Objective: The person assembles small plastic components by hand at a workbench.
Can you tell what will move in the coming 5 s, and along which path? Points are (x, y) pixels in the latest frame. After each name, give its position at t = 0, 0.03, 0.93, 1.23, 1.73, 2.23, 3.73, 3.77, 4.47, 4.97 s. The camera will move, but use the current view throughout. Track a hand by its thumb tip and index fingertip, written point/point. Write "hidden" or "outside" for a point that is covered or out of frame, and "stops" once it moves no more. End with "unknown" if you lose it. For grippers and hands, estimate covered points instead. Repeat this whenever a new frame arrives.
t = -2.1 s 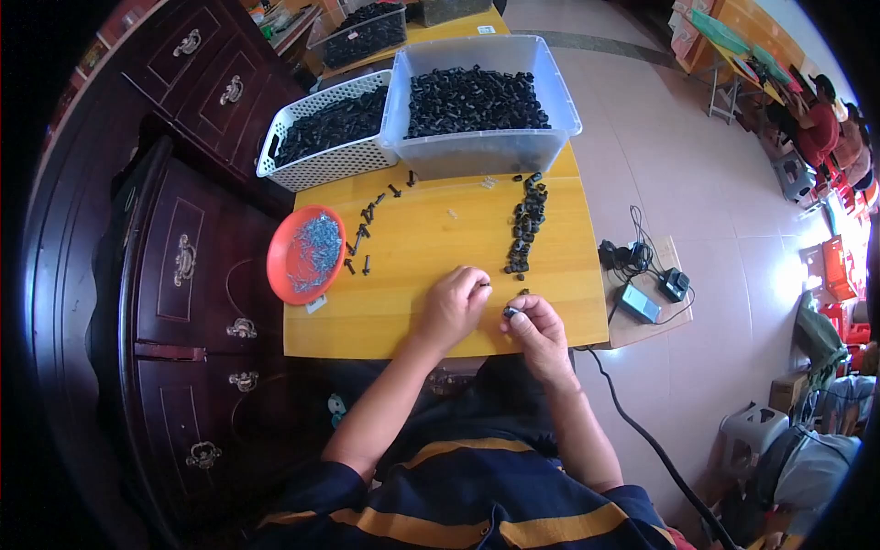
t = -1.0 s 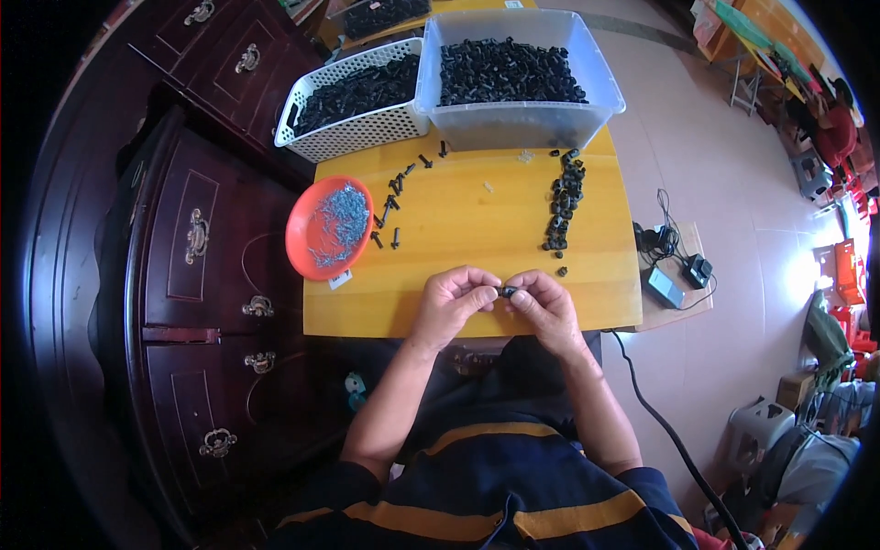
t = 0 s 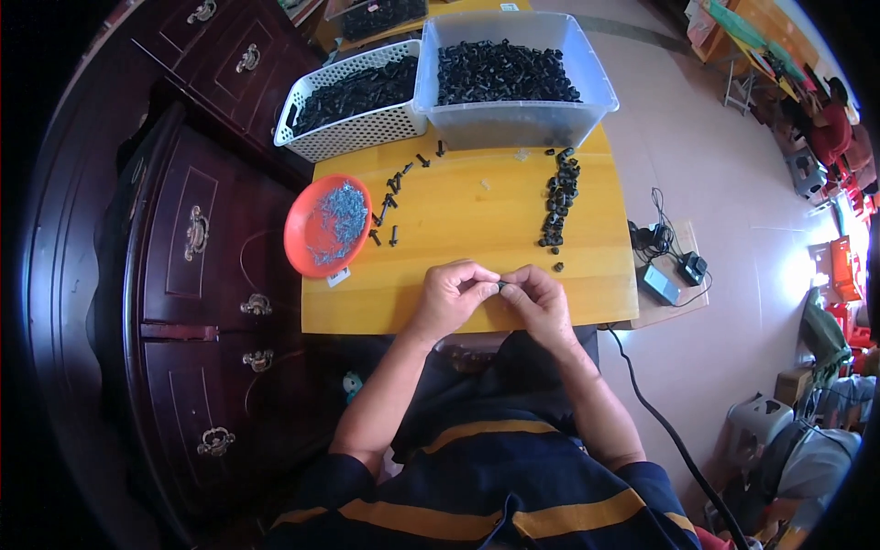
black plastic cap: (502, 285) (502, 284) (506, 272) (505, 274) (505, 274) (424, 228) hidden hidden hidden hidden
black plastic cap: hidden hidden hidden hidden hidden hidden (574, 232) (576, 232) (533, 271) (529, 272)
left hand: (497, 286)/(497, 280) (497, 284)/(497, 276) (501, 281)/(506, 256) (503, 283)/(508, 256) (506, 282)/(506, 260) (427, 235)/(433, 220) (480, 205)/(479, 201) (479, 209)/(477, 206) (498, 273)/(504, 265) (511, 268)/(513, 262)
right hand: (505, 288)/(505, 285) (505, 287)/(505, 283) (514, 273)/(504, 275) (515, 272)/(500, 280) (529, 269)/(500, 274) (556, 274)/(526, 277) (575, 240)/(574, 236) (579, 239)/(578, 236) (530, 279)/(531, 268) (532, 280)/(531, 265)

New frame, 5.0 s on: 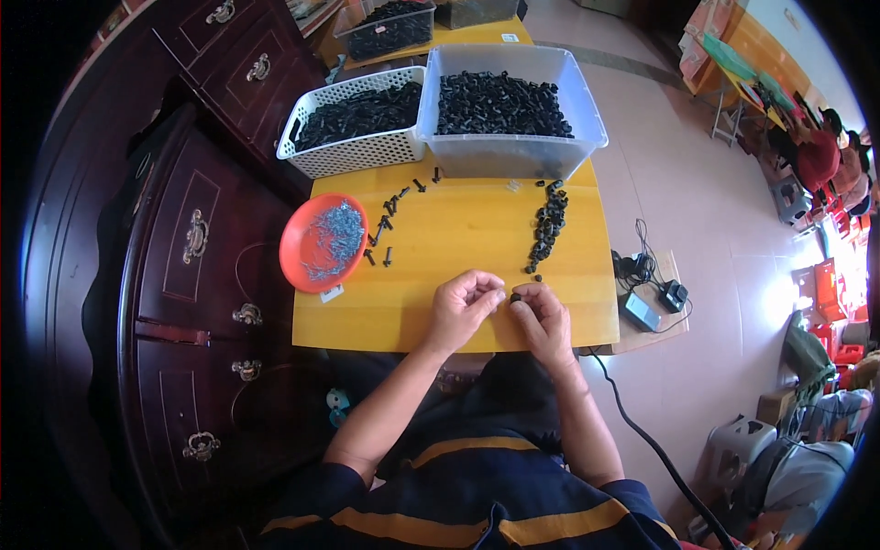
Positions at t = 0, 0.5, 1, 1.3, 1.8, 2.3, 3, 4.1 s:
black plastic cap: (516, 297) (512, 302) (539, 295) (540, 302) (539, 310) (550, 330) (576, 306) (489, 318)
small black plastic insert: (538, 278) (538, 278) (538, 278) (538, 278) (538, 278) (538, 278) hidden (478, 317)
tiny metal spring: hidden hidden (524, 293) (535, 302) (541, 309) hidden hidden hidden
left hand: (499, 293)/(501, 286) (505, 295)/(506, 288) (511, 294)/(513, 290) (522, 304)/(521, 298) (529, 311)/(526, 306) (543, 331)/(543, 325) (544, 306)/(551, 289) (472, 322)/(478, 312)
right hand: (518, 305)/(518, 290) (514, 308)/(515, 290) (540, 297)/(540, 288) (544, 306)/(543, 298) (544, 314)/(542, 305) (553, 328)/(550, 324) (582, 310)/(579, 304) (496, 319)/(493, 314)

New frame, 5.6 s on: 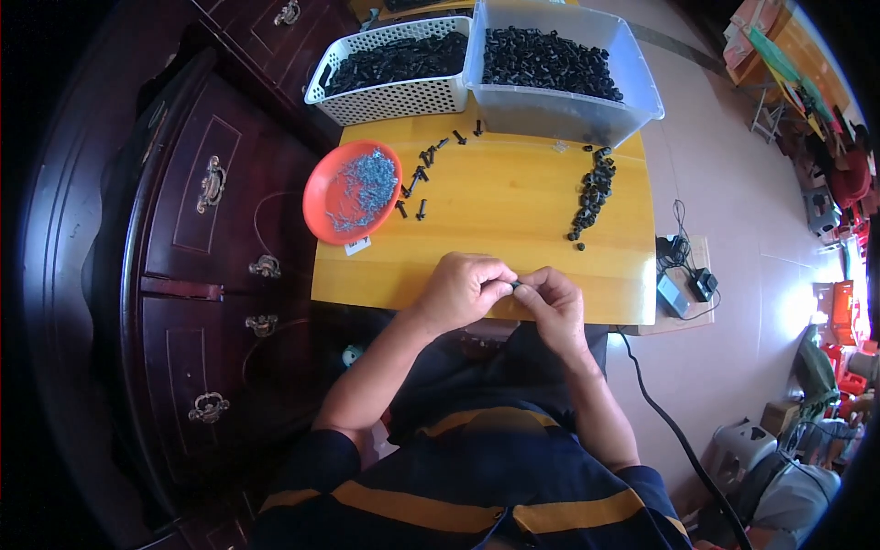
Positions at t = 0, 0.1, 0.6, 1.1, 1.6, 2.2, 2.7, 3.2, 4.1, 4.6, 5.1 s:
black plastic cap: (516, 285) (517, 281) (523, 263) (517, 265) (519, 275) (517, 260) (448, 82) hidden hidden hidden hidden
left hand: (509, 284)/(512, 276) (508, 281)/(511, 276) (523, 281)/(526, 238) (519, 269)/(521, 247) (520, 277)/(523, 258) (493, 290)/(484, 247) (463, 274)/(463, 268) (469, 277)/(467, 270) (461, 277)/(462, 271) stops
right hand: (519, 289)/(520, 288) (518, 288)/(518, 284) (531, 269)/(521, 263) (551, 262)/(522, 259) (538, 273)/(520, 270) (524, 262)/(516, 268) (438, 92)/(458, 57) (478, 240)/(473, 233) (527, 235)/(526, 227) (605, 230)/(602, 217) (591, 234)/(596, 221)

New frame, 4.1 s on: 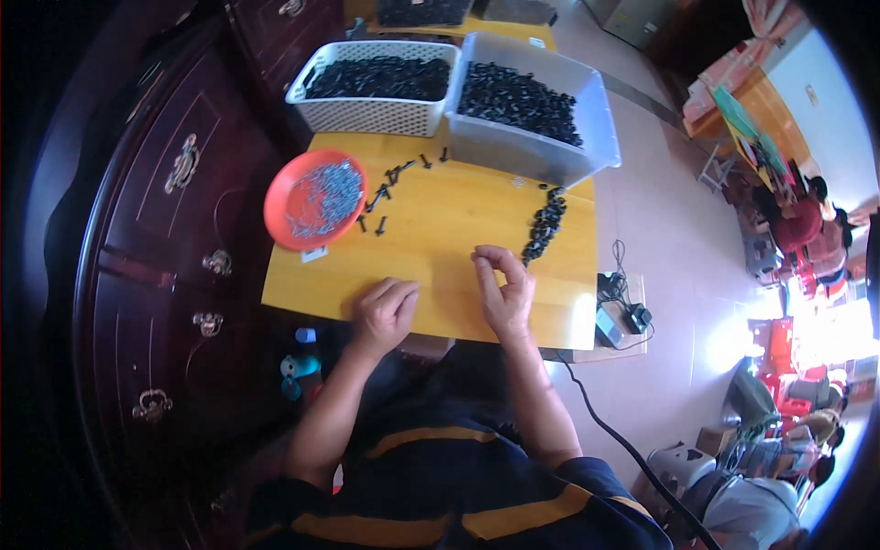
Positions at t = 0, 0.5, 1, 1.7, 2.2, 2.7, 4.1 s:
black plastic cap: hidden hidden hidden hidden hidden (550, 263) (522, 310)
left hand: (414, 293)/(416, 287) (412, 292)/(415, 287) (411, 292)/(414, 285) (506, 204)/(514, 189) (504, 199)/(504, 196) (476, 251)/(475, 248) (511, 290)/(513, 274)
right hand: (482, 260)/(481, 252) (552, 261)/(550, 249) (539, 263)/(544, 252) (539, 267)/(543, 257) (537, 266)/(542, 262) (551, 267)/(553, 264) (529, 312)/(519, 306)

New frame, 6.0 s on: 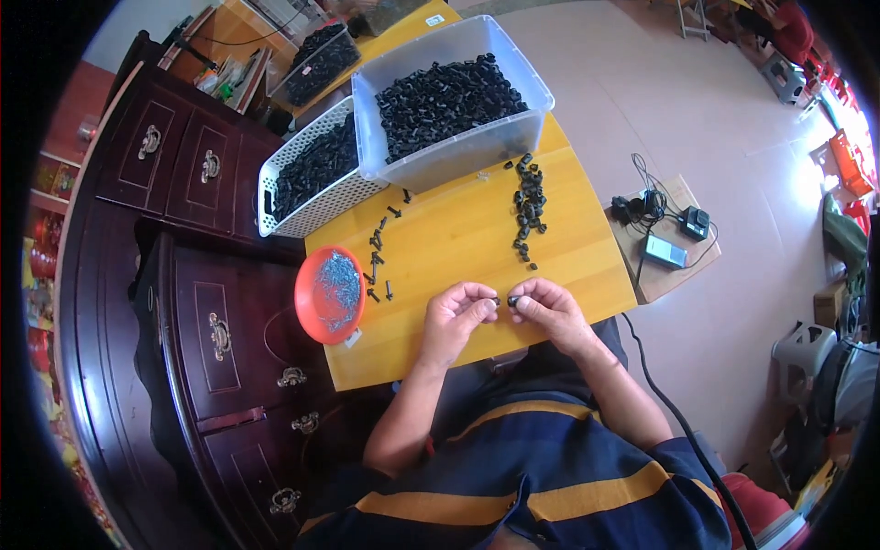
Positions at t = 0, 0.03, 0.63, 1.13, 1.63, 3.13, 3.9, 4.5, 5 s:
black plastic cap: hidden hidden hidden hidden hidden hidden hidden (543, 216) (547, 268)
left hand: (491, 303)/(493, 295) (493, 303)/(494, 295) (498, 310)/(501, 303) (495, 307)/(498, 300) (515, 301)/(513, 268) (422, 249)/(423, 237) (486, 196)/(484, 177) (467, 227)/(466, 226) (499, 282)/(498, 281)
right hand: (520, 300)/(514, 298) (520, 300)/(513, 298) (514, 308)/(508, 306) (505, 308)/(504, 307) (522, 288)/(512, 286) (546, 230)/(544, 219) (540, 232)/(540, 222) (548, 223)/(553, 217) (552, 272)/(550, 264)

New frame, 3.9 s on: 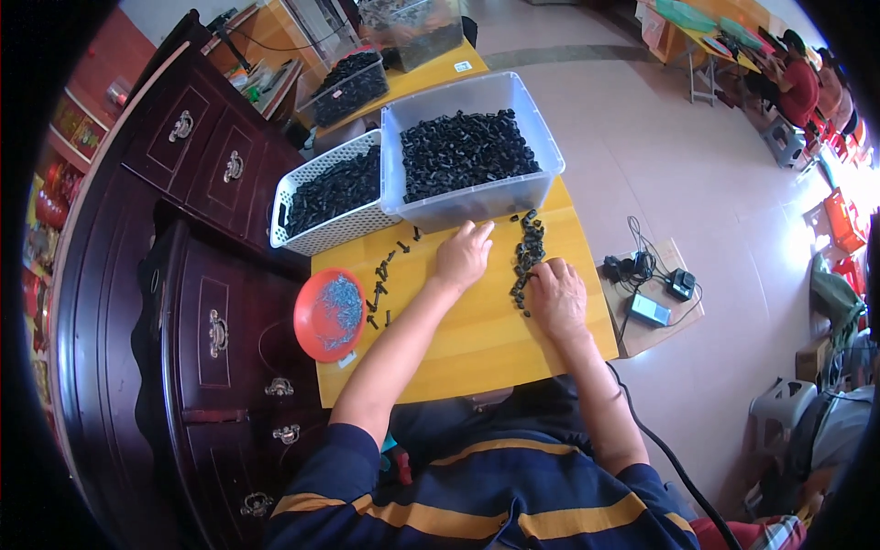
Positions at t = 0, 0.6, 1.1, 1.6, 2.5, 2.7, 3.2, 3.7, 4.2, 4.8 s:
black plastic cap: hidden (540, 267) (539, 315) (521, 340) (532, 348) (535, 347) (513, 343) (507, 349) (508, 350) (499, 344)
small black plastic insert: (527, 313) (527, 313) (527, 313) (527, 313) hidden hidden (489, 338) (499, 349) (502, 350) hidden
left hand: (490, 243)/(490, 225) (470, 270)/(469, 268) (493, 323)/(492, 322) (509, 340)/(510, 327) (526, 320)/(529, 307) (523, 324)/(525, 316) (488, 342)/(489, 333) (493, 352)/(493, 346) (498, 355)/(498, 350) (492, 350)/(492, 345)
right hand: (535, 282)/(537, 273) (544, 274)/(550, 269) (543, 319)/(542, 312) (528, 341)/(523, 334) (543, 347)/(534, 342) (543, 346)/(534, 340) (520, 342)/(513, 338) (512, 348)/(509, 345) (513, 350)/(511, 346) (502, 349)/(504, 346)

